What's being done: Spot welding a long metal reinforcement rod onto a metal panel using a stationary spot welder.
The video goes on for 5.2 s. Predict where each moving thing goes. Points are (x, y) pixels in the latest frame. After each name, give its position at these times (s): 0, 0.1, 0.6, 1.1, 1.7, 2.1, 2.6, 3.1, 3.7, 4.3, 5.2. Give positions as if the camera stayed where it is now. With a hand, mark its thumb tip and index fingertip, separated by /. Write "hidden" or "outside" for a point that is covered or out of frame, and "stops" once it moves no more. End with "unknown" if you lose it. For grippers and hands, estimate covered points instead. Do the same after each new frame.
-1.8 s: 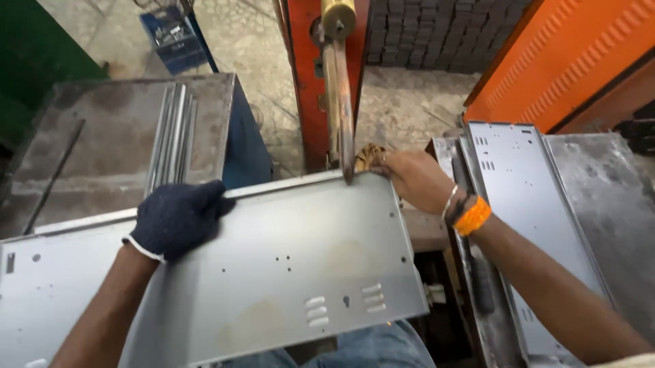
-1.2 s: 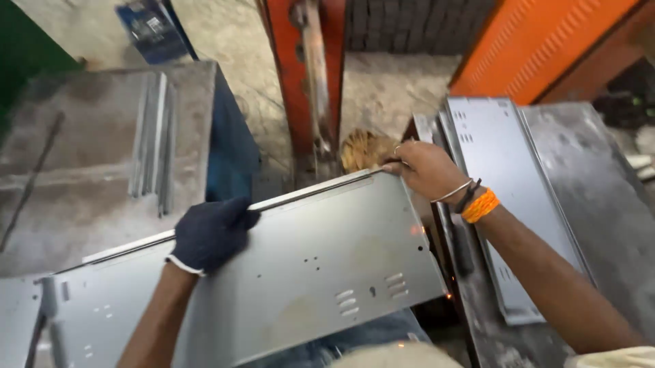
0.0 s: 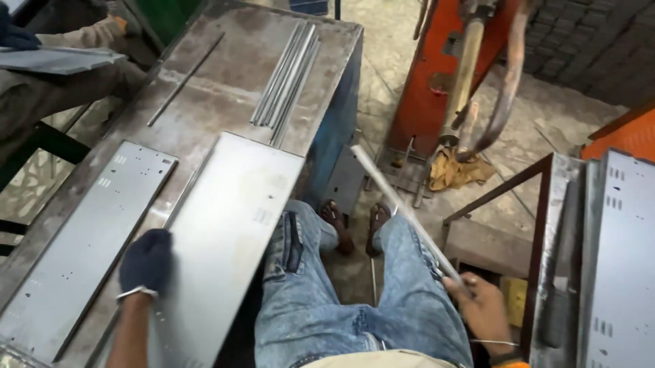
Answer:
gray vented metal panel: (215, 256) (196, 254) (197, 180) stops
gray vented metal panel: (629, 261) (629, 261) (629, 261) (629, 261) (619, 247) (595, 291) (471, 177) (442, 144) (442, 162) (453, 137) (435, 166)
long metal guide bar: (409, 218) (385, 220) (445, 253) (588, 308) outside outside (637, 198) (647, 195) (499, 89) (494, 74) (483, 76)
thin metal reinforcement rod: hidden hidden hidden hidden hidden hidden hidden hidden hidden (264, 84) (271, 114)
left hand: (166, 234)/(165, 234) (144, 233)/(141, 234) (459, 262)/(467, 259) (482, 291)/(485, 287) (602, 310)/(596, 302) (574, 287)/(588, 274) (399, 226)/(404, 202) (373, 242)/(373, 226) (373, 176)/(374, 166) (266, 119)/(265, 116) (251, 159)/(257, 158)
right hand: (447, 281)/(452, 286) (423, 278)/(434, 285) (460, 308)/(480, 302) (576, 320)/(596, 323) (623, 314)/(611, 320) outside (572, 228)/(570, 209) (626, 187)/(626, 179) (483, 95)/(506, 102) (524, 102)/(526, 105) (495, 85)/(496, 77)

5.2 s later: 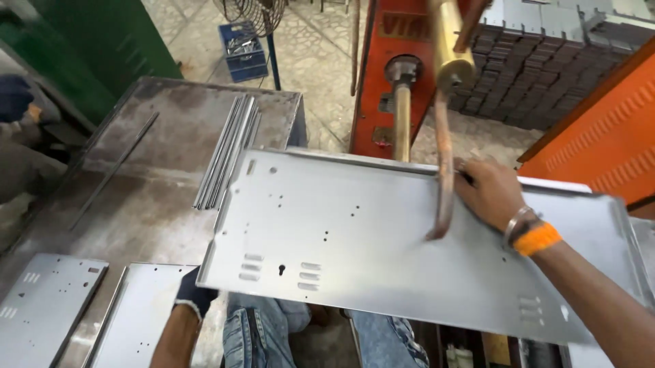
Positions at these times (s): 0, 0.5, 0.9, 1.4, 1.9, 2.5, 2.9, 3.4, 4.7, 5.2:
gray vented metal panel: (409, 245) (412, 244) (419, 249) (427, 255) (436, 262) (421, 260) (420, 249) (419, 248) (529, 333) (552, 316)
long metal guide bar: (440, 170) (443, 172) (449, 177) (443, 178) (442, 178) (434, 174) (427, 173) (438, 176) (536, 243) (571, 231)
thin metal reinforcement rod: (229, 213) (236, 230) (319, 219) (347, 215) (420, 185) (414, 178) (408, 177) (422, 178) (523, 247) (558, 234)
left hand: (213, 262)/(219, 258) (80, 284)/(89, 277) (268, 214)/(277, 204) (371, 213)/(375, 209) (359, 174)/(342, 164) (281, 177)/(282, 167) (269, 151)/(279, 149) (283, 179)/(291, 171) (380, 238)/(378, 230) (407, 216)/(422, 207)
right hand: (454, 179)/(453, 169) (452, 173)/(452, 168) (453, 175)/(451, 175) (457, 178)/(452, 176) (457, 184)/(460, 179) (455, 184)/(445, 176) (446, 183)/(440, 168) (444, 183)/(459, 185) (542, 247)/(551, 240) (580, 239)/(599, 231)

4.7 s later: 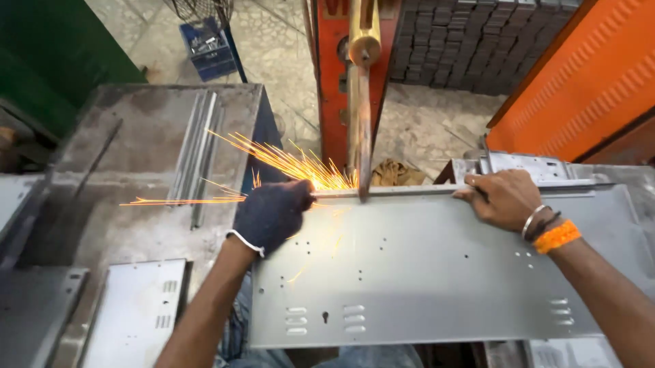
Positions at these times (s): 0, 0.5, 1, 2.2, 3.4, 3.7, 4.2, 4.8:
gray vented metal panel: (445, 268) (483, 256) (460, 258) (310, 270) (248, 268) (227, 272) (239, 284) outside
long metal guide bar: (445, 189) (491, 178) (458, 183) (306, 190) (269, 189) (236, 199) (248, 200) (355, 281)
thin metal reinforcement rod: (435, 194) (484, 182) (452, 185) (300, 195) (247, 193) (221, 206) (233, 214) (333, 325)
left hand: (307, 203)/(304, 196) (329, 180)/(338, 169) (333, 197)/(327, 180) (340, 196)/(335, 192) (286, 202)/(274, 207) (262, 206)/(258, 201) (264, 208)/(255, 209) (345, 305)/(336, 285)
right hand: (458, 193)/(469, 187) (496, 183)/(516, 174) (459, 190)/(480, 185) (403, 192)/(407, 186) (405, 184)/(395, 174) (388, 183)/(391, 178) (395, 174)/(404, 176) (382, 300)/(381, 272)

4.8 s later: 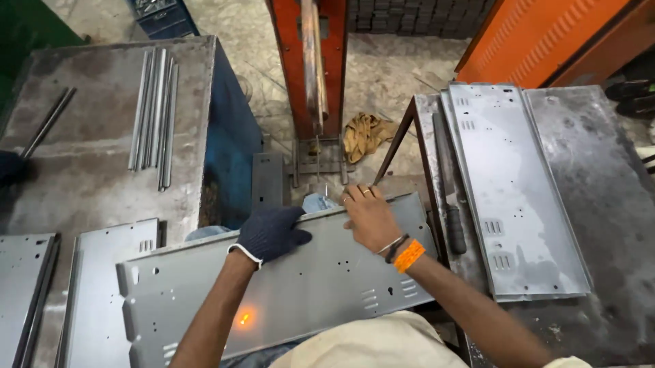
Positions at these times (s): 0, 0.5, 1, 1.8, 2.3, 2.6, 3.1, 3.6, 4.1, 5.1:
gray vented metal panel: (281, 286) (236, 297) (95, 354) hidden hidden hidden (100, 269) stops
stained gray vented metal panel: (517, 192) (517, 192) (517, 192) (517, 192) (508, 166) (479, 182) (365, 134) (328, 154) (307, 127) (301, 115)
long metal guide bar: (317, 214) (352, 207) (267, 221) (509, 261) (498, 186) (534, 188) (466, 113) (457, 128) (315, 85) (339, 60)
thin metal reinforcement rod: (271, 227) (204, 246) (20, 347) hidden hidden hidden hidden (56, 280) stops
left hand: (308, 236)/(299, 221) (232, 237)/(228, 225) (22, 336)/(21, 340) (433, 211)/(435, 207) (461, 204)/(467, 211) (481, 203)/(478, 194) (332, 186)/(335, 167) (336, 227)/(332, 209) (260, 188)/(264, 177) (152, 167)/(146, 169)
right hand: (345, 229)/(341, 203) (431, 205)/(436, 190) (340, 242)/(347, 239) (475, 210)/(493, 207) (499, 205)/(509, 204) (527, 202)/(519, 203) (431, 168)/(433, 152) (466, 133)/(458, 134) (317, 87)/(328, 72) (346, 69)/(359, 75)

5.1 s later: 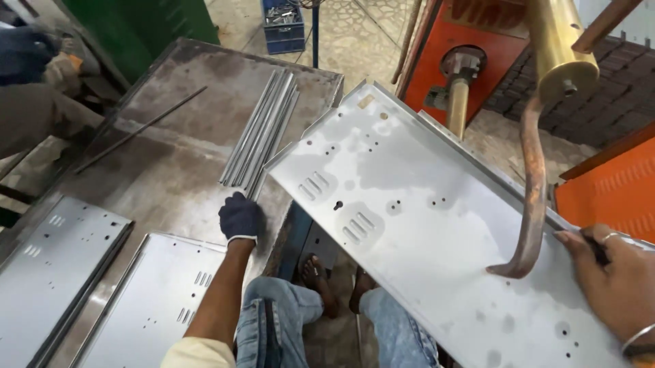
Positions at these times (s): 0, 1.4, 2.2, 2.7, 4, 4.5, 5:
stained gray vented metal panel: (461, 245) (450, 260) (475, 293) (490, 313) (473, 301) outside outside
long metal guide bar: (553, 215) (533, 209) (537, 211) (541, 218) (524, 221) (546, 297) (639, 315)
thin metal reinforcement rod: (268, 153) (266, 173) (466, 248) (518, 223) (499, 222) (529, 298) (618, 315)
left hand: (250, 207)/(244, 205) (235, 213)/(240, 213) (395, 242)/(388, 227) (332, 175)/(331, 169) (345, 190)/(342, 181) (346, 257)/(347, 243) (419, 272)/(414, 262)
right hand: (564, 235)/(575, 245) (552, 228)/(562, 223) (548, 211)/(541, 207) (561, 230)/(554, 217) (586, 236)/(595, 238) (608, 314)/(624, 324) outside

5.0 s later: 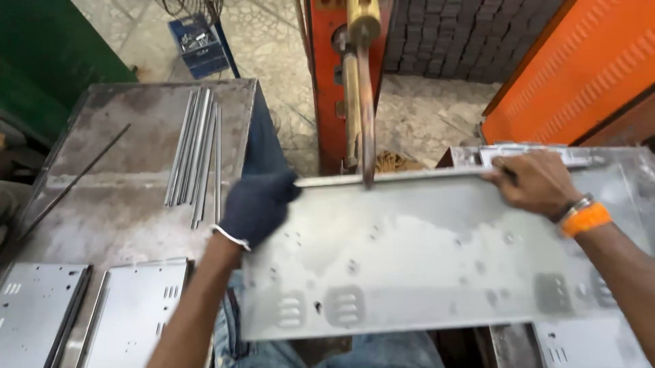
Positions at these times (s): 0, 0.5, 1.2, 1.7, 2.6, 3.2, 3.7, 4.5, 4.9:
stained gray vented metal panel: (435, 254) (483, 255) (346, 254) (312, 259) (259, 262) (256, 259) (243, 270) (305, 345) (305, 340)
long metal guide bar: (445, 173) (493, 173) (352, 175) (306, 181) (262, 181) (256, 185) (249, 194) (338, 276) (336, 281)
thin metal reinforcement rod: (435, 178) (483, 179) (341, 181) (296, 186) (252, 187) (242, 190) (234, 199) (297, 286) (300, 284)
left hand: (294, 191)/(291, 186) (339, 179)/(335, 156) (212, 191)/(219, 194) (338, 185)/(327, 183) (292, 187)/(286, 179) (286, 189)/(271, 190) (272, 201)/(265, 196) (336, 290)/(323, 279) (330, 292)/(321, 277)
right hand: (485, 177)/(502, 182) (535, 174)/(566, 171) (440, 166)/(457, 169) (398, 178)/(423, 187) (411, 181)/(406, 176) (407, 181)/(393, 172) (409, 182)/(405, 182) (372, 293)/(369, 267) (360, 291)/(371, 274)

